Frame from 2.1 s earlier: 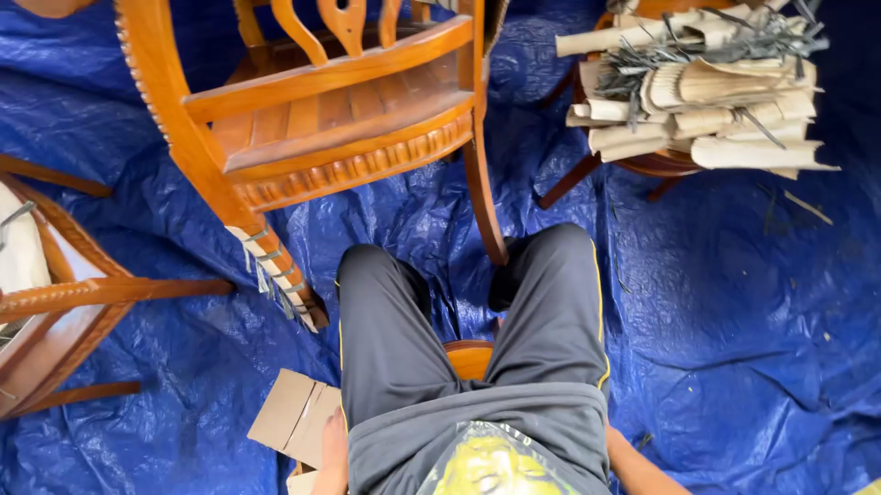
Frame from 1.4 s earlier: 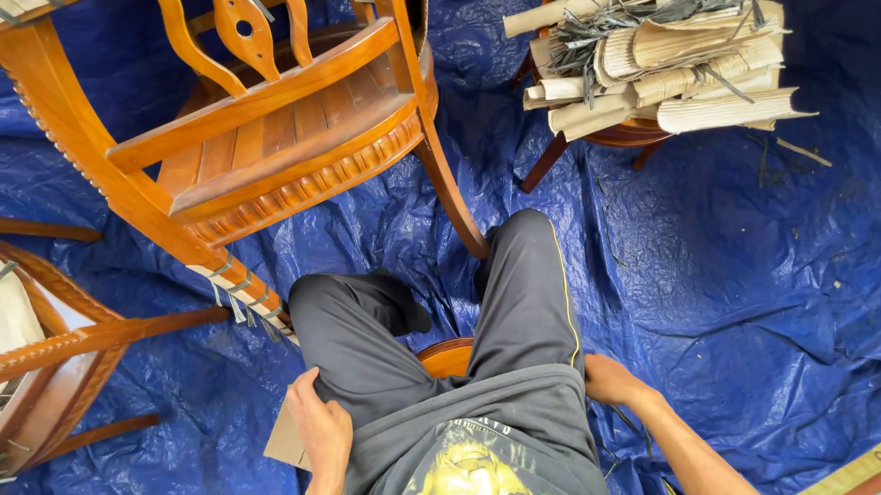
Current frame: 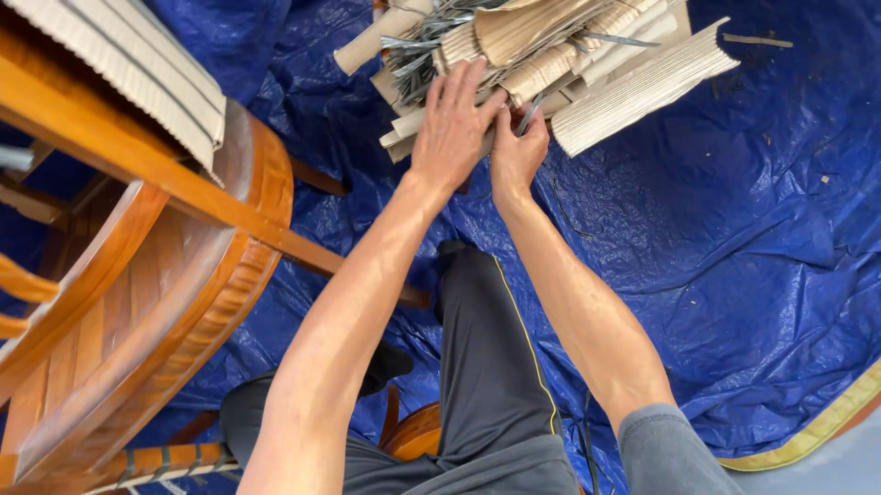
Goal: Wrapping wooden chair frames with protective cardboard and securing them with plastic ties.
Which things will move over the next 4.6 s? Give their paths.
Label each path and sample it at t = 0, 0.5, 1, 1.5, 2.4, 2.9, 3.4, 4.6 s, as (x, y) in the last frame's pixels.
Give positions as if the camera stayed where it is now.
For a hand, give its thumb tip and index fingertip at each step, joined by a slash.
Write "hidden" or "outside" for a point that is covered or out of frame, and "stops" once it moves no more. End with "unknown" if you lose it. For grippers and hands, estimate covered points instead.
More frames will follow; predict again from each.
long cardboard strip: (640, 91) (586, 111) (370, 223) (39, 404) outside outside outside outside
gray plastic tie: (526, 118) (574, 150) (449, 323) (126, 320) (8, 257) (4, 291) (60, 355) (382, 334)
left hand: (484, 116)/(500, 91) (468, 102)/(497, 77) (360, 275)/(370, 256) outside outside outside outside outside
right hand: (505, 105)/(510, 115) (542, 146)/(550, 147) (422, 349)/(430, 325) (141, 354)/(138, 332) (1, 271)/(5, 261) (12, 321)/outside (45, 353)/(24, 336) (385, 364)/(378, 349)

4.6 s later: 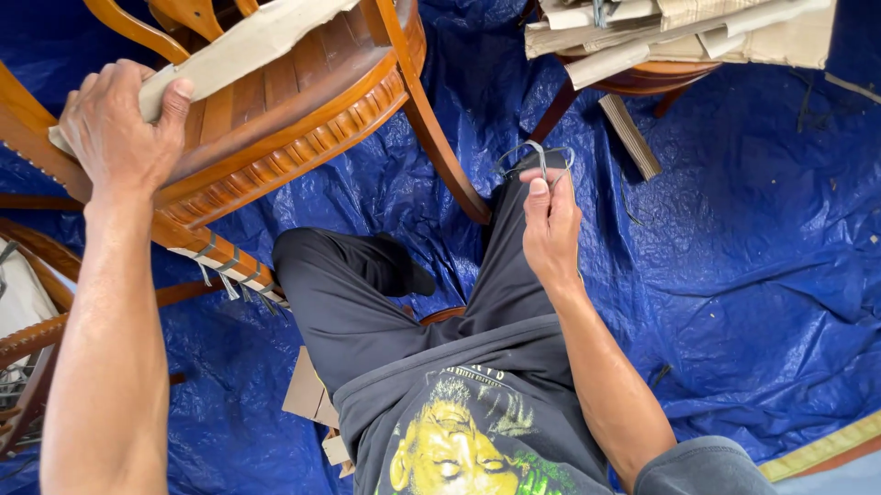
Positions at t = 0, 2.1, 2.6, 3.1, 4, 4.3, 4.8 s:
long cardboard strip: (213, 66) hidden hidden hidden (140, 116) stops
gray plastic tie: (540, 157) (286, 142) (307, 123) (310, 150) (393, 218) (606, 212) (377, 214)
right hand: (535, 180)/(522, 177) (289, 111)/(293, 126) (335, 118)/(308, 122) (304, 146)/(302, 153) (426, 216)/(429, 221) (638, 212)/(627, 217) (377, 236)/(381, 223)

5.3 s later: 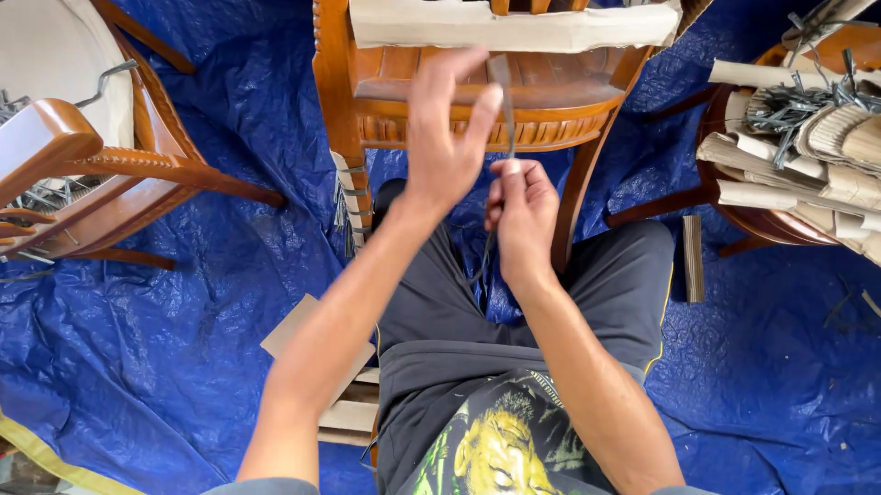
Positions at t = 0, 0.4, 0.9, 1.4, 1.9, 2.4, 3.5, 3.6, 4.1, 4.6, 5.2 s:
long cardboard strip: (515, 28) (523, 34) (523, 39) (524, 44) (522, 39) (517, 34) (520, 31) (519, 31) (510, 25) (511, 21) (507, 29)
gray plastic tie: (508, 165) (475, 132) (479, 75) (484, 78) (481, 41) (483, 45) (486, 36) (486, 37) (479, 5) (477, 30) (471, 46)
left hand: (488, 91)/(484, 58) (481, 38)/(474, 12) (478, 30)/(477, 24) (482, 10)/(474, 15) outside (482, 14)/(470, 11) (472, 31)/(484, 23) (472, 32)/(483, 24) (477, 32)/(482, 21) (475, 7)/outside outside
right hand: (507, 162)/(492, 173) (478, 94)/(465, 97) (500, 26)/(481, 48) (495, 30)/(477, 54) (487, 41)/(466, 60) (483, 48)/(468, 65) (499, 39)/(479, 54) (506, 19)/(486, 37) outside (504, 58)/(491, 55) (475, 76)/(464, 87)

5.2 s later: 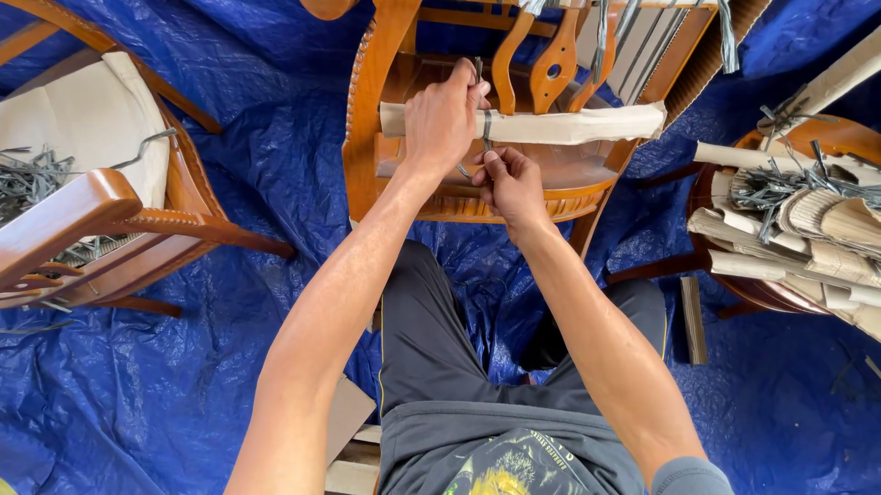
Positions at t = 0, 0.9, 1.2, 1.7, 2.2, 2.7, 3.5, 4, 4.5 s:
gray plastic tie: (486, 128) (494, 125) (493, 140) (465, 140) (467, 151) (473, 137) (482, 138) (487, 138) (482, 129)
left hand: (485, 81)/(473, 89) (489, 157)/(492, 167) (480, 164)/(484, 172) (476, 177)/(477, 180) (476, 181)/(478, 185) (489, 197)/(489, 194) (473, 148)/(470, 104) (484, 130)/(470, 106) (478, 116)/(472, 115)
right hand: (488, 152)/(478, 161) (464, 231)/(468, 229) (504, 174)/(497, 162) (467, 126)/(483, 129) (472, 121)/(474, 120) (482, 155)/(472, 162) (483, 152)/(482, 154) (492, 129)/(485, 157) (489, 131)/(482, 153)

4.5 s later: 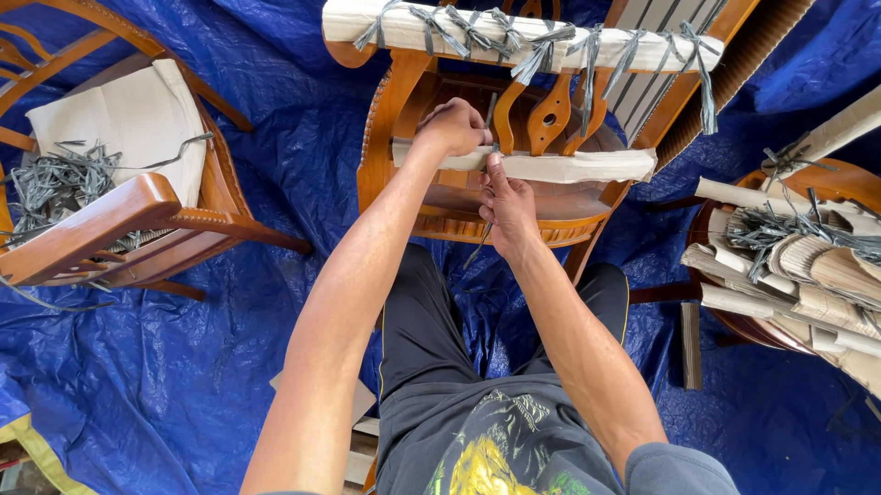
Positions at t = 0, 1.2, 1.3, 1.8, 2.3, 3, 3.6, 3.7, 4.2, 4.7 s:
left hand: (489, 137)/(483, 136) (496, 149)/(500, 136) (496, 149)/(501, 138) (480, 150)/(485, 146) (467, 143)/(468, 134) (483, 177)/(482, 162) (482, 166)/(486, 159) (483, 167)/(486, 160) (468, 147)/(473, 173) (453, 169)/(463, 175)
right hand: (496, 156)/(488, 176) (512, 136)/(509, 151) (512, 131)/(509, 146) (498, 151)/(488, 142) (483, 155)/(480, 152) (488, 151)/(493, 159) (495, 159)/(494, 160) (492, 159)/(498, 165) (487, 173)/(482, 162) (505, 125)/(504, 119)

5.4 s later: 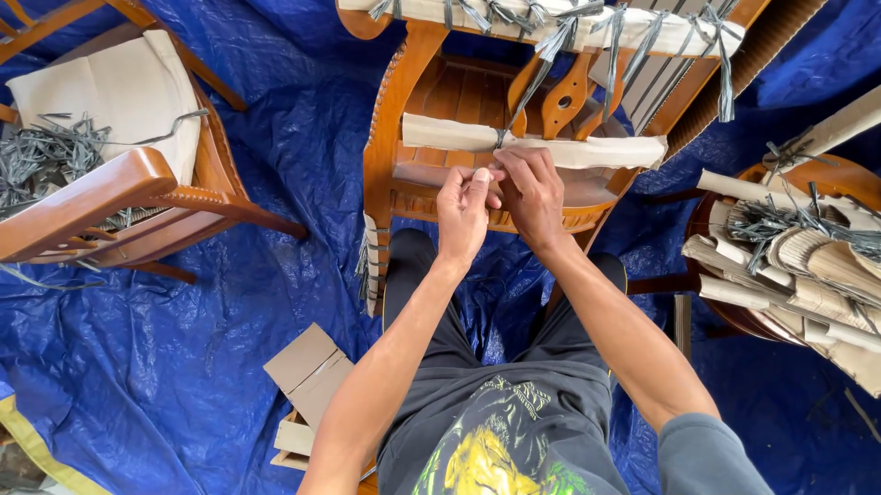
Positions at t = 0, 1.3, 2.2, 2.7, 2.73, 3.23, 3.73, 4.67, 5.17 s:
gray plastic tie: (501, 139) (510, 141) (507, 139) (508, 150) (509, 149) (524, 159) (519, 153) (482, 158) (491, 158)
left hand: (484, 173)/(491, 179) (502, 140)/(499, 138) (500, 150)/(495, 144) (490, 131)/(489, 127) (490, 132)/(491, 127) (506, 141)/(515, 130) (497, 139)/(511, 134) (462, 151)/(472, 148) (476, 144)/(480, 142)
right hand: (500, 170)/(501, 153) (514, 141)/(520, 146) (511, 146)/(510, 151) (519, 179)/(525, 192) (520, 190)/(524, 201) (529, 353)/(529, 354) (730, 363)/(722, 364) unknown

